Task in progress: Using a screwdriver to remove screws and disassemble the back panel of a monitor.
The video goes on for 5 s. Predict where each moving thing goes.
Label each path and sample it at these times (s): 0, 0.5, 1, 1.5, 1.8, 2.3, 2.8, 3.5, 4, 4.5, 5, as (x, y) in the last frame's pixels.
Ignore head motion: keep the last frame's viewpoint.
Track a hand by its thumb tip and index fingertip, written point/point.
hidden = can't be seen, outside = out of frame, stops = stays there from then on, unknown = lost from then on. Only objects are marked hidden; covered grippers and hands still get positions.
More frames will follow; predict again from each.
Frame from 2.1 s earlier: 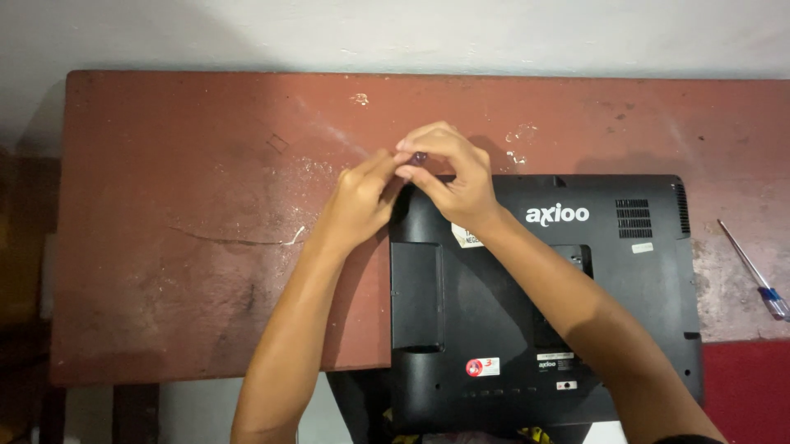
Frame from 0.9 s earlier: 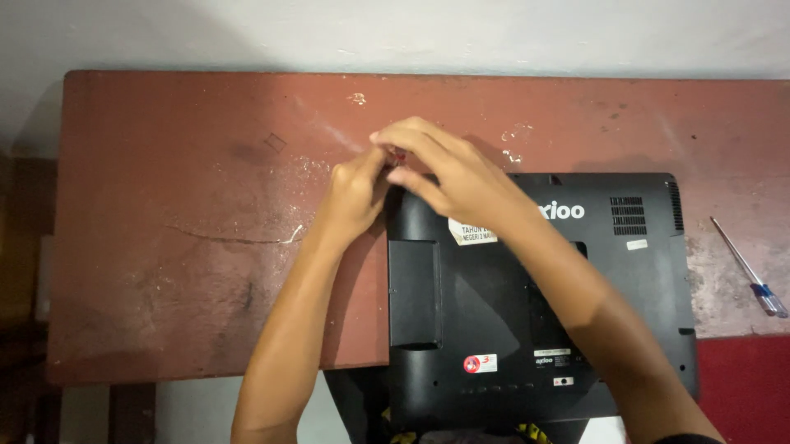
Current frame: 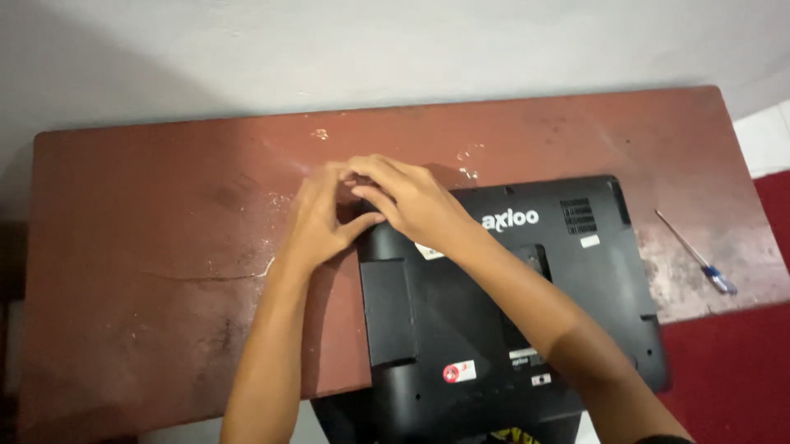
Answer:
red and clear handled screwdriver: (351, 181) (376, 192) (730, 146) (695, 152) (702, 155) (699, 155) (709, 151) (642, 174) (633, 176) (643, 180) (661, 198)
left hand: (383, 216)/(358, 175) (378, 242)/(357, 178) (381, 233)/(360, 171) (387, 231)/(358, 172) (387, 233)/(357, 172) (388, 236)/(357, 179) (499, 222)/(489, 206) (552, 210)/(548, 190) (554, 211)/(554, 208) stops
right hand: (354, 191)/(342, 168) (368, 197)/(371, 180) (755, 145)/(771, 145) (710, 150)/(720, 150) (715, 155)/(726, 152) (715, 152)/(726, 153) (729, 153)/(743, 151) (664, 159)/(675, 142) (655, 163)/(667, 144) (662, 166)/(679, 147) (650, 198)/(693, 177)

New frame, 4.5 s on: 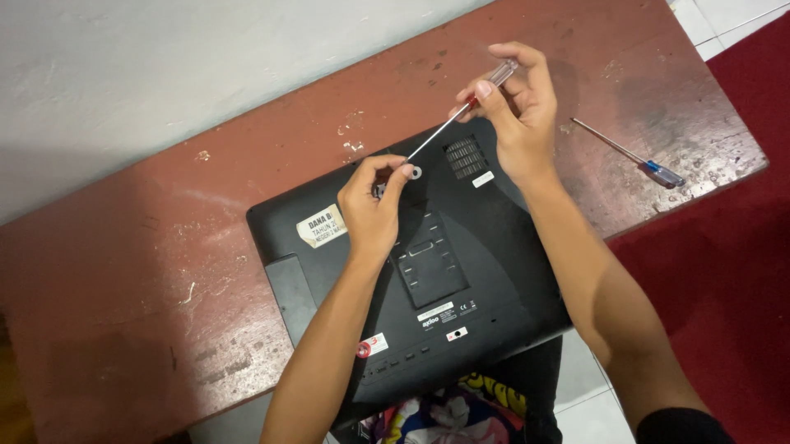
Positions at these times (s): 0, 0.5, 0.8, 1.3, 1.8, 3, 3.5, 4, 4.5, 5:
red and clear handled screwdriver: (470, 105) (458, 127) (459, 123) (463, 120) (461, 124) (677, 143) (646, 149) (632, 148) (643, 140) (634, 154)
left hand: (406, 166)/(405, 163) (404, 166)/(405, 164) (407, 167)/(408, 167) (406, 168)/(410, 168) (418, 172)/(418, 172) (458, 193)/(429, 148) (462, 190)/(435, 145) (461, 188)/(434, 143) (454, 187)/(428, 143) (467, 208)/(423, 138)
right hand: (481, 84)/(493, 55) (456, 128)/(473, 94) (454, 130)/(475, 82) (448, 126)/(483, 88) (446, 127)/(476, 89) (688, 134)/(776, 91) (647, 147)/(701, 114) (627, 149)/(676, 113) (638, 138)/(674, 121) (655, 149)/(646, 149)

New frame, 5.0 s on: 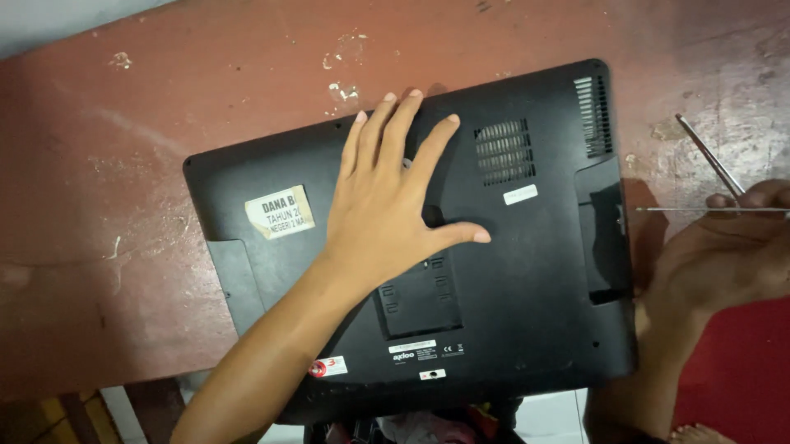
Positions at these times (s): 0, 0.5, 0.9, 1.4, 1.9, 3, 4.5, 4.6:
red and clear handled screwdriver: (759, 211) (733, 189) outside (760, 187) (742, 199) (723, 209) (709, 248) (726, 246)
right hand: outside/(782, 208) (738, 196)/outside outside (753, 180)/outside (737, 191)/(789, 161) (705, 206)/(754, 175) (669, 254)/(697, 241) (717, 266)/(727, 237)

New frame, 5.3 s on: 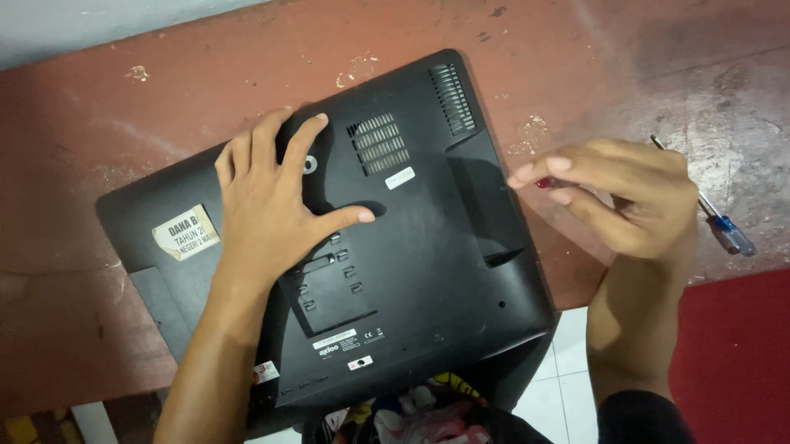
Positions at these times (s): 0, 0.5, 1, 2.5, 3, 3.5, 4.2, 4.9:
red and clear handled screwdriver: (546, 183) (544, 186) (542, 186) (539, 184) (541, 182) (537, 187) (532, 187) (525, 188)
right hand: (542, 182)/(548, 160) (567, 189)/(544, 176) (569, 199)/(535, 180) (519, 198)/(532, 175) (532, 193)/(541, 180) (517, 201)/(535, 178) (534, 211)/(529, 183) (549, 201)/(528, 191)

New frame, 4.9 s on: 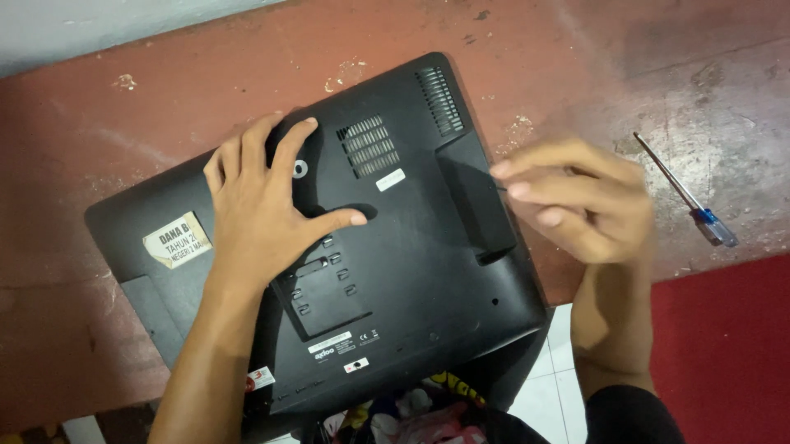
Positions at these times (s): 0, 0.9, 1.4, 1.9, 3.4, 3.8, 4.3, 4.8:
red and clear handled screwdriver: (512, 189) (525, 191) (532, 195) (535, 215) (505, 345) (493, 275) (476, 231) (462, 222)
left hand: (367, 218)/(312, 126) (367, 219)/(312, 127) (367, 218)/(312, 127) (369, 220)/(313, 127) (159, 269)/(112, 246) (155, 267)/(105, 244) (140, 267)/(91, 239) (135, 283)/(151, 268)
right hand: (536, 200)/(516, 191) (519, 202)/(530, 188) (542, 199)/(525, 175) (489, 207)/(503, 191) (557, 231)/(573, 238) (545, 200)/(548, 199) (537, 198)/(532, 183) (534, 194)/(525, 179)

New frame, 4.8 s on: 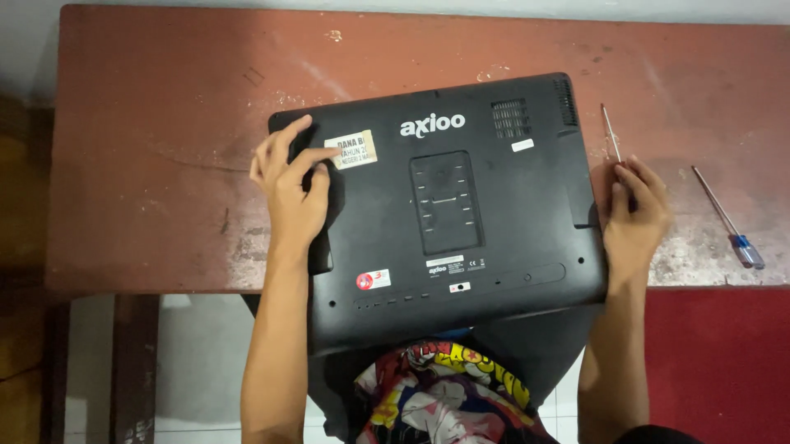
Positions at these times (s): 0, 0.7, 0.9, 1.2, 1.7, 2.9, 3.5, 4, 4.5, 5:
red and clear handled screwdriver: (615, 152) (621, 145) (621, 145) (621, 145) (621, 145) (621, 145) (621, 145) outside (710, 114) (690, 130)
left hand: (319, 169)/(340, 158) (344, 158)/(325, 129) (358, 158)/(328, 125) (357, 150)/(336, 126) (344, 155)/(330, 129) (349, 153)/(336, 124) stops
right hand: (623, 182)/(619, 169) (606, 185)/(608, 171) (596, 185)/(599, 172) (624, 182)/(620, 168) (613, 182)/(617, 178) (625, 167)/(629, 159) (660, 180)/(690, 178) outside (699, 109)/(711, 76) (684, 123)/(677, 105)

